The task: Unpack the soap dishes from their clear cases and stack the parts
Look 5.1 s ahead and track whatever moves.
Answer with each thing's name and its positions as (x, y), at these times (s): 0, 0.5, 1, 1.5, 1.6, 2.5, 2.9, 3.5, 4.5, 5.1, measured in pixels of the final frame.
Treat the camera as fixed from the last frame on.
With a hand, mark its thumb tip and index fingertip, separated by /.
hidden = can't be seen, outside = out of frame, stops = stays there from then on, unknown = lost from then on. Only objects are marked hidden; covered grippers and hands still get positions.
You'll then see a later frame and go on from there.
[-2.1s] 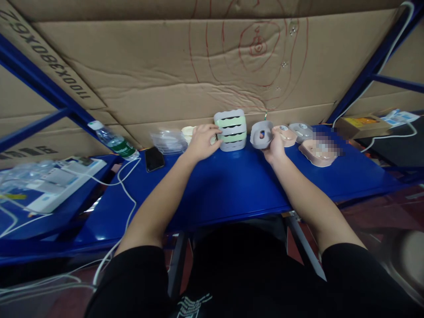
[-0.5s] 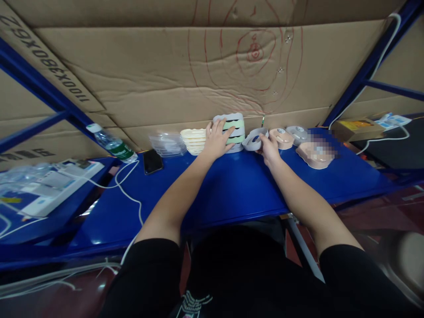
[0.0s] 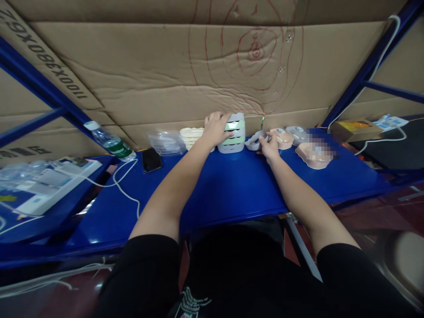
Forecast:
pink soap dish base: (282, 140) (282, 140) (282, 140) (279, 139) (278, 139) (269, 119) (217, 156) (229, 166) stops
clear soap dish lid: (283, 136) (283, 136) (283, 136) (280, 136) (279, 136) (277, 117) (217, 154) (229, 154) (195, 115) (167, 138)
left hand: (232, 134)/(231, 114) (232, 134)/(234, 115) (233, 132)/(232, 117) (227, 144)/(225, 131) (227, 153)/(224, 141) (237, 173)/(233, 150) (224, 160)/(221, 142) (230, 159)/(224, 158) (195, 133)/(192, 133) (162, 133)/(162, 132)
right hand: (258, 134)/(264, 132) (252, 140)/(264, 132) (261, 141)/(265, 131) (268, 140)/(280, 133) (269, 141)/(279, 135) (263, 134)/(287, 111) (225, 176)/(223, 144) (231, 160)/(230, 141) (242, 142)/(233, 144) (228, 185)/(222, 166)

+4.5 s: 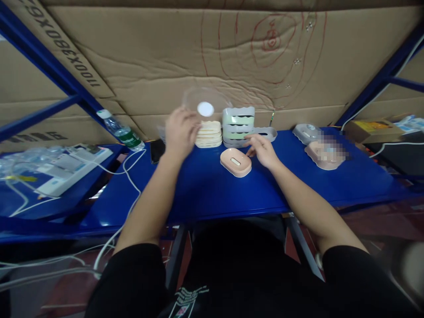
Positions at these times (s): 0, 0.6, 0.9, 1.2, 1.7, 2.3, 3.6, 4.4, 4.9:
pink soap dish base: (235, 163) (235, 161) (234, 161) (235, 161) (238, 154) (234, 160) (235, 151) (252, 101) (242, 107)
clear soap dish lid: (205, 106) (175, 130) (173, 129) (175, 130) (172, 127) stops
cream soap dish insert: hidden hidden hidden hidden (241, 158) (234, 159) (208, 123) stops
left hand: (203, 126)/(201, 125) (171, 125)/(170, 123) (167, 123)/(166, 123) (168, 126)/(164, 120) (234, 173)/(234, 158) (227, 171)/(229, 154) (210, 126)/(205, 118) (245, 124)/(245, 112) (235, 103)/(233, 107)
right hand: (251, 137)/(241, 139) (233, 180)/(228, 160) (233, 180)/(228, 161) (234, 178)/(227, 160) (238, 152)/(228, 147) (239, 144)/(225, 150) (245, 134)/(229, 143) (280, 117)/(252, 126) (262, 123)/(247, 134)

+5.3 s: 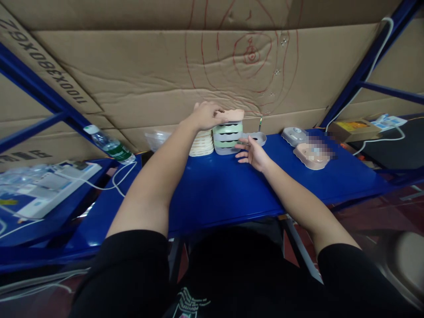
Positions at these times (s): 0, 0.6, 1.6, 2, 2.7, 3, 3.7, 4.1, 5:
pink soap dish base: (313, 157) (313, 157) (286, 160) (245, 172) (248, 171) (248, 172) (234, 163) (235, 161) (233, 168)
clear soap dish lid: (314, 153) (314, 153) (286, 155) (245, 167) (248, 167) (248, 168) (235, 159) stops
left hand: (226, 121)/(223, 114) (243, 174)/(244, 166) (238, 182)/(240, 175) (245, 189)/(238, 158) (242, 181)/(239, 159) (243, 184)/(239, 159) (236, 173)/(227, 149) (236, 172)/(223, 146) (230, 183)/(227, 154)
right hand: (247, 132)/(238, 139) (274, 137)/(284, 131) (271, 157)/(279, 141) (240, 164)/(240, 153) unknown

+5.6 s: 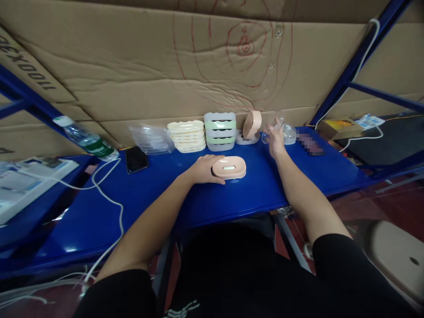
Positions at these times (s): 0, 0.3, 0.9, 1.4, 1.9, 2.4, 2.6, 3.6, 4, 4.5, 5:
pink soap dish base: (252, 125) (252, 125) (252, 125) (252, 125) (252, 125) (244, 130) (243, 130) (250, 126) (248, 128) (213, 99) (211, 108)
clear soap dish lid: (274, 131) (267, 130) (262, 133) (260, 130) (254, 126) (182, 127) (149, 128) stops
left hand: (225, 184)/(224, 156) (227, 178)/(225, 157) (226, 171)/(225, 156) (234, 155)/(232, 142) (259, 133)/(256, 133) unknown
right hand: (271, 123)/(273, 115) (265, 126)/(268, 117) (261, 127)/(260, 117) (264, 126)/(257, 120) (240, 147)/(255, 115) (241, 144)/(244, 135) (243, 145)/(245, 134) (240, 140)/(245, 129) (233, 146)/(238, 132) (247, 146)/(250, 136) (251, 144)/(250, 143)

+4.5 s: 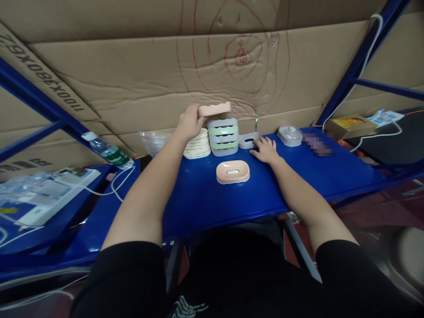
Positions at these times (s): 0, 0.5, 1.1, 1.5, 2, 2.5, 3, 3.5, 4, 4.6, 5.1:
grey soap dish base: (249, 140) (250, 142) (253, 141) (253, 141) (253, 141) (253, 141) (252, 140) (257, 134) (253, 140) (247, 142) (246, 145)
pink soap dish base: (214, 109) (213, 116) (215, 117) (214, 117) (215, 116) (223, 113) stops
left hand: (206, 118)/(204, 106) (211, 125)/(209, 109) (214, 120)/(210, 111) (208, 122)/(205, 114) (211, 123)/(208, 114) (213, 119)/(216, 110) (219, 122)/(217, 107) (233, 151)/(233, 139) (237, 188)/(240, 171) (233, 185)/(233, 168) (229, 180)/(228, 160)
right hand: (251, 150)/(253, 140) (255, 148)/(254, 147) (256, 147)/(256, 147) (257, 147)/(256, 147) (256, 147)/(256, 147) (256, 148)/(256, 147) (257, 146)/(256, 146) (261, 140)/(261, 139) (257, 146)/(257, 143) (245, 153)/(243, 147) (236, 165)/(232, 152)

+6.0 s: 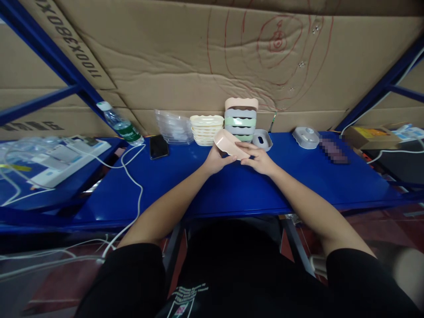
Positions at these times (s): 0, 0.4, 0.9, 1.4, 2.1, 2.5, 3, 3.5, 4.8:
grey soap dish base: (262, 140) (262, 140) (262, 140) (262, 140) (262, 140) (262, 140) (262, 140) (265, 131) (264, 133)
pink soap dish base: (231, 145) (232, 137) (262, 118) (254, 123) (257, 125) (258, 140) (238, 83) (237, 102) (227, 108)
cream soap dish insert: hidden (225, 143) (209, 99) (209, 115) (209, 119) stops
left hand: (238, 157)/(234, 139) (237, 154)/(232, 134) (215, 119)/(206, 89) (213, 124)/(210, 109) (245, 146)/(258, 139) (248, 149)/(268, 135) (248, 98)/(240, 82) (244, 101)/(239, 100) (237, 110)/(233, 103)
right hand: (237, 163)/(232, 150) (241, 154)/(238, 144) (264, 136)/(266, 126) (258, 139)/(259, 130) (273, 136)/(263, 136) (285, 132)/(269, 137) (287, 120)/(281, 125) (268, 136)/(266, 139) (260, 147)/(259, 141)

